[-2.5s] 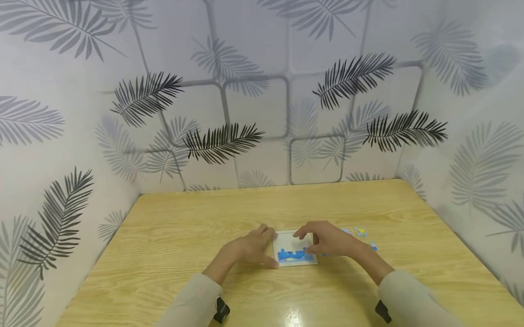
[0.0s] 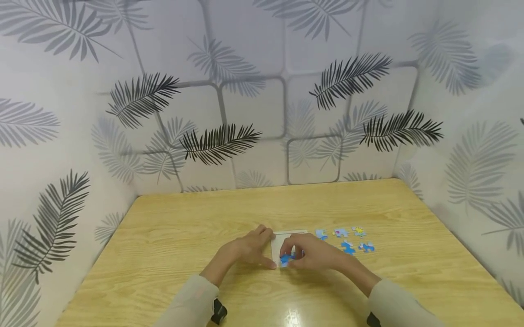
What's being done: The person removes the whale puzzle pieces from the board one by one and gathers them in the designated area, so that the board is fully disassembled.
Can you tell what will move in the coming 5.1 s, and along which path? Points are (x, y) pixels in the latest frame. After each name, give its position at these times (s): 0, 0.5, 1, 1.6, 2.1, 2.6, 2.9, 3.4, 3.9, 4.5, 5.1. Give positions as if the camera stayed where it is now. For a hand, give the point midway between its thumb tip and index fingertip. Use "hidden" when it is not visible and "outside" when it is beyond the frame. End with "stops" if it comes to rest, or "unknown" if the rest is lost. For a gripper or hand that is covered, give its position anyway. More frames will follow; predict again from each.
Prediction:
blue corner puzzle piece: (285, 260) (320, 259) (331, 267) stops
blue whale-belly edge puzzle piece: (292, 256) (292, 256) (292, 256) (292, 256) (292, 256) (292, 256) (292, 256) (292, 257) (297, 251) (338, 248) (354, 261)
right hand: (285, 254) (320, 254) (328, 260) (326, 263) (322, 259) (298, 245) (291, 249) (290, 250) (295, 246) (332, 243) (349, 253)

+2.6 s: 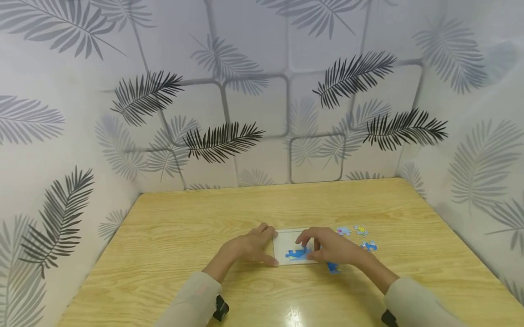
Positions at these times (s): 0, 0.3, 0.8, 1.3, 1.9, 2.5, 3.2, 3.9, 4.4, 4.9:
blue whale-belly edge puzzle piece: (294, 254) (294, 254) (295, 255) (299, 250) (340, 247) (357, 259) (357, 264) (357, 265) (357, 265) hidden
right hand: (300, 243) (294, 247) (292, 248) (298, 245) (334, 242) (351, 251) (351, 257) (336, 239) (305, 245) (303, 249)

